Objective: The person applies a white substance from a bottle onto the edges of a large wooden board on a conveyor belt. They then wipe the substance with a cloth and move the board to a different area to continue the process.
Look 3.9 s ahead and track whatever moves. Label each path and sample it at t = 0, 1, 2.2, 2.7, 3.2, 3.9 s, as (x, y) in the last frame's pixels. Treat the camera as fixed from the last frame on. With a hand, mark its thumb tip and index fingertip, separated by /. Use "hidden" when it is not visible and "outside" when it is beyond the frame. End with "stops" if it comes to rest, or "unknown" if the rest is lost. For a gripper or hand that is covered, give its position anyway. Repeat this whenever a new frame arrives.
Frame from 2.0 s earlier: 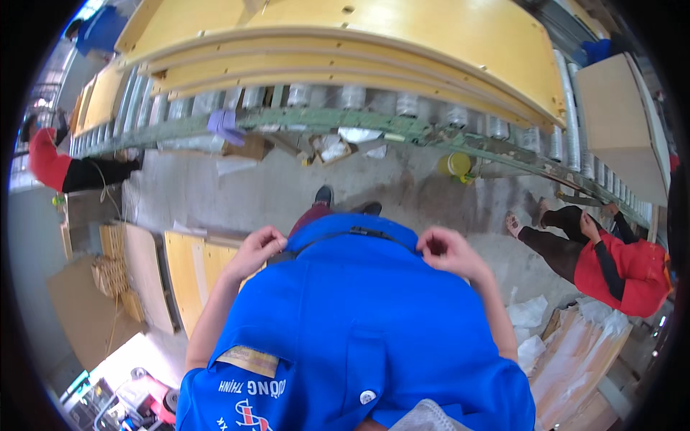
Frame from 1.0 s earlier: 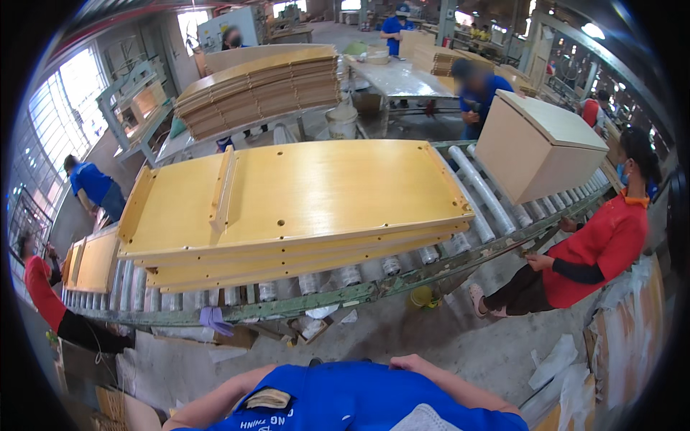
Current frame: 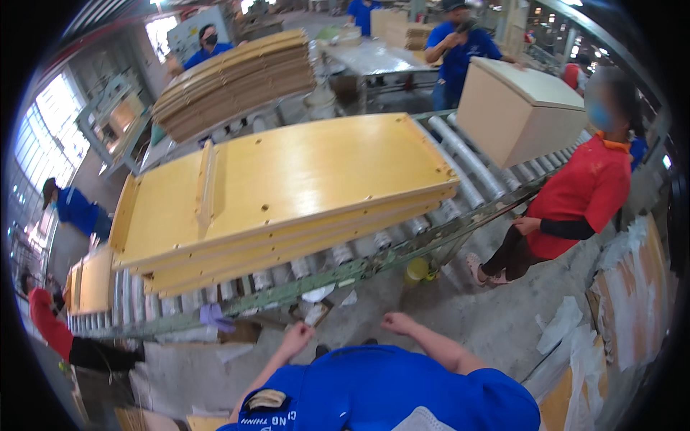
left hand: (314, 329)/(310, 332) outside unknown
right hand: (379, 326)/(383, 323) (381, 346)/(352, 344) unknown

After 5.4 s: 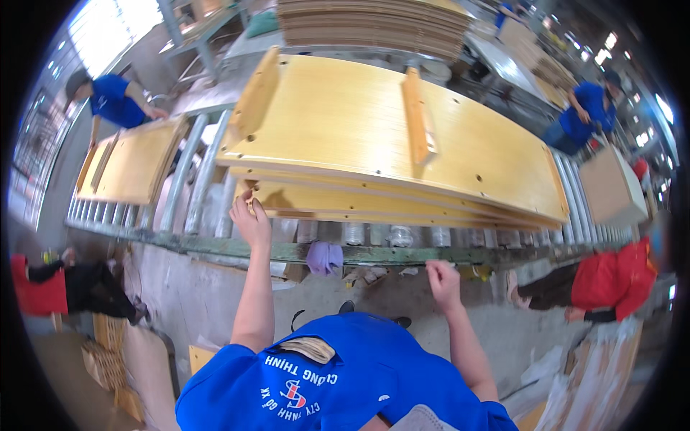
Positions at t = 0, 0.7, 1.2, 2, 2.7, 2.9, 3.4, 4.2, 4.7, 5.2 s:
long yellow wooden panel with cleats: (447, 135) (458, 140) (509, 150) (575, 172) (581, 170) (586, 170) (608, 191) stops
long yellow wooden panel with cleats: (420, 194) (420, 194) (420, 194) (420, 194) (420, 194) (420, 194) (420, 194) (457, 165) (447, 166) (449, 165)
left hand: (255, 200)/(250, 193) (275, 153)/(245, 143) (234, 152)/(221, 155) (233, 140)/(216, 141) (238, 133)/(216, 133) (242, 134)/(229, 139) (238, 136)/(225, 142) (261, 146)/(242, 138) (363, 144)/(357, 132) (359, 144)/(351, 133)
right hand: (431, 269)/(429, 265) (230, 133)/(241, 127) (318, 124)/(301, 99) (515, 169)/(520, 145) (563, 173)/(571, 160) (569, 184)/(581, 175) (566, 240)/(562, 219) (550, 251)/(540, 232) (566, 199)/(568, 200) (577, 200)/(570, 201)

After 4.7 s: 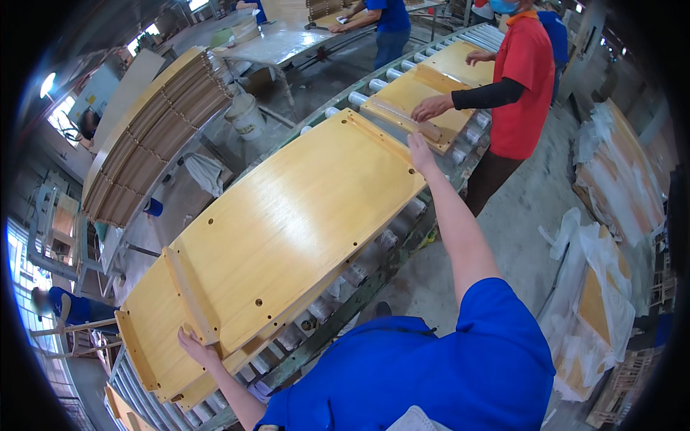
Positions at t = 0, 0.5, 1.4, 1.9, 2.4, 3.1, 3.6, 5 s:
long yellow wooden panel with cleats: (275, 232) (269, 238) (267, 241) (268, 237) (273, 229) (272, 216) (282, 220) (282, 220)
white glue squeeze bag: hidden hidden hidden hidden hidden (341, 334) (341, 334) (492, 252)
left hand: (187, 329)/(177, 324) (183, 336)/(174, 333) (186, 337)/(182, 335) (190, 333)/(189, 330) (201, 324)/(197, 321) (223, 300)/(215, 286) (224, 291)/(217, 279) (215, 305)/(198, 299)
right hand: (406, 135)/(412, 127) (419, 119)/(417, 123) (413, 126)/(408, 137) (387, 147)/(393, 144) (405, 139)/(415, 141) (378, 308)/(374, 309) (348, 331)/(348, 330) (489, 235)/(480, 243)

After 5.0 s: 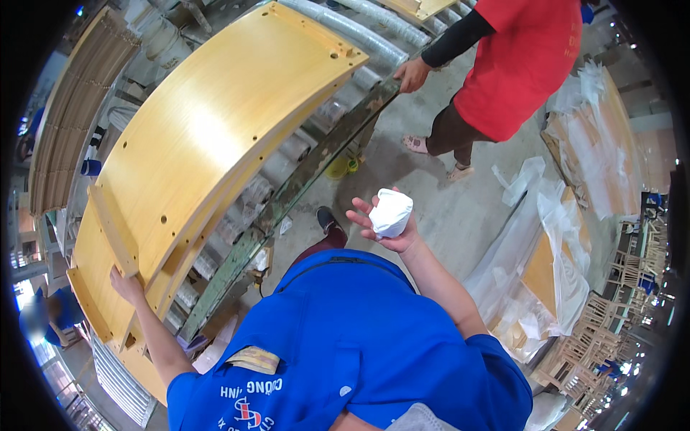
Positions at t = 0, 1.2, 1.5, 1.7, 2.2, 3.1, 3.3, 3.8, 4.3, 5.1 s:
white glue squeeze bag: (390, 213) (329, 11) (300, 5) (291, 2) (300, 9) (369, 46) (376, 42) outside outside (294, 0)
left hand: (125, 263)/(112, 261) (244, 84)/(237, 75) (247, 83)/(239, 73) unknown
right hand: (397, 187)/(377, 199) (329, 3)/(329, 6) (291, 4)/(304, 1) (282, 6)/outside (290, 13)/(302, 9) (361, 49)/(369, 47) (381, 31)/(369, 36) outside outside (287, 2)/outside

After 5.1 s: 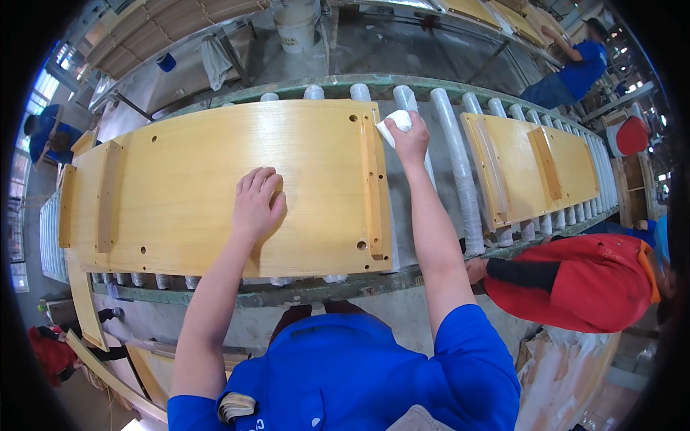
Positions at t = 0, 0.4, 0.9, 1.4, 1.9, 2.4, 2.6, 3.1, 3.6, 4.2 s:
white glue squeeze bag: (395, 126) (401, 169) (401, 178) (408, 224) (410, 257) (433, 266) (395, 289) (204, 260) (138, 157) (124, 161)
left hand: (280, 194)/(279, 178) (280, 192)/(278, 178) (279, 192)/(278, 177) (278, 190)/(277, 175) (280, 189)/(278, 173) (282, 199)/(276, 180) (264, 283)/(265, 273) (129, 288)/(129, 285) (117, 223)/(115, 210) (119, 223)/(118, 210)
right hand: (388, 120)/(402, 113) (394, 163)/(408, 156) (393, 175)/(407, 167) (399, 222)/(413, 213) (401, 257)/(414, 246) (446, 256)/(435, 236) (417, 277)/(390, 251) (198, 248)/(199, 240) (132, 150)/(142, 141) (121, 164)/(123, 157)

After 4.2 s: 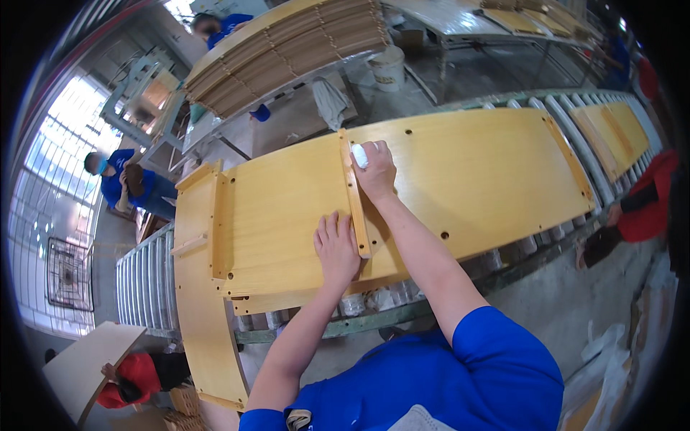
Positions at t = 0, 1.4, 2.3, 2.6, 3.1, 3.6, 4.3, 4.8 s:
white glue squeeze bag: (359, 155) (368, 140) (369, 153) (377, 181) (392, 239) (394, 244) (363, 211) (194, 252)
left hand: (349, 232)/(343, 217) (348, 231)/(344, 212) (349, 230)/(344, 211) (349, 226)/(345, 209) (349, 224)/(344, 208) (349, 225)/(344, 209) (325, 239)/(318, 222) (334, 238)/(326, 219)
right hand: (351, 159)/(359, 150) (363, 131)/(374, 126) (363, 147)/(374, 143) (370, 175)/(382, 171) (386, 233)/(398, 228) (388, 238)/(399, 232) (359, 179)/(335, 178) (188, 251)/(186, 243)

